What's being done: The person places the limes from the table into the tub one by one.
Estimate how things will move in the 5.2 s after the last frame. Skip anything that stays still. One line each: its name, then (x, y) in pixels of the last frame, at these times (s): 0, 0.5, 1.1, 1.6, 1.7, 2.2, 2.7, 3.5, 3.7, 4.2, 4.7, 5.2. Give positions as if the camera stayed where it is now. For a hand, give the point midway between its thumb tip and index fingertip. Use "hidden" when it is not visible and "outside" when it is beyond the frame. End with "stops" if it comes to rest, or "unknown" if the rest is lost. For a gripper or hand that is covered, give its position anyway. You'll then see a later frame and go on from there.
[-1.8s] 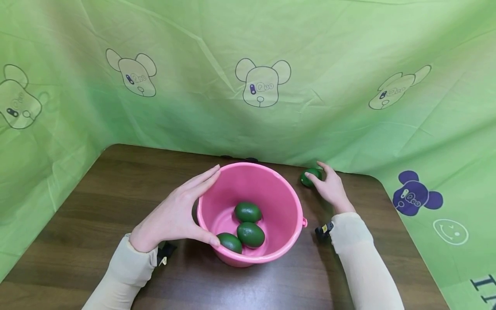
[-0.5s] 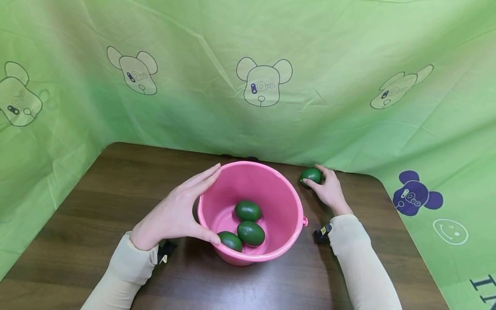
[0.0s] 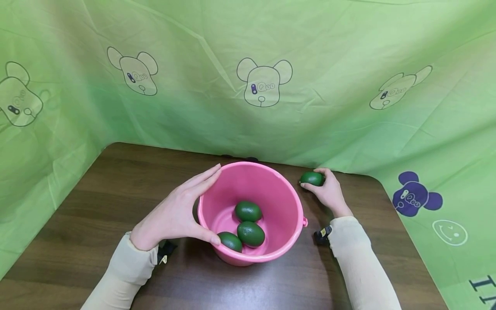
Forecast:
green lime: (312, 179) (313, 180) (313, 180) (314, 176) (314, 176) (313, 173) (314, 172) (312, 165) (312, 165) (311, 164) (309, 163) (306, 163)
right hand: (322, 176) (321, 176) (322, 176) (323, 172) (323, 171) (322, 169) (322, 167) (321, 163) (321, 162) (320, 161) (317, 161) (314, 162)

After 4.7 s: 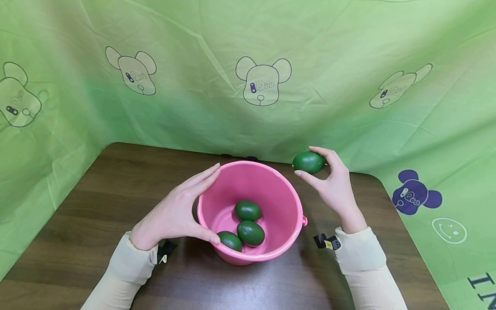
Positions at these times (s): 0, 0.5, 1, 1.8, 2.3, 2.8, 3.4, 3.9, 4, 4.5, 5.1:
green lime: (308, 162) (305, 162) (303, 163) (299, 167) (295, 170) (289, 175) (274, 183) (267, 186) (266, 186) (258, 190) (250, 193)
right hand: (317, 160) (313, 161) (311, 163) (306, 168) (301, 171) (295, 177) (280, 187) (273, 192) (272, 192) (264, 195) (256, 197)

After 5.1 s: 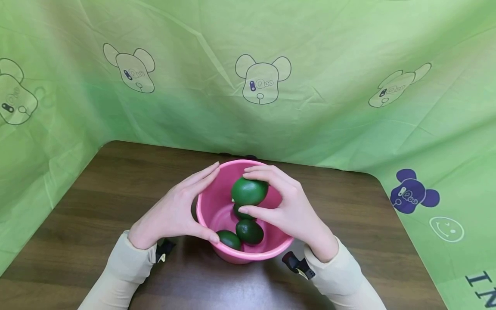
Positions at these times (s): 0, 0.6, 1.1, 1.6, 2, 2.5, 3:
green lime: (250, 191) (246, 194) (245, 197) (244, 199) (240, 201) (225, 211) (225, 211)

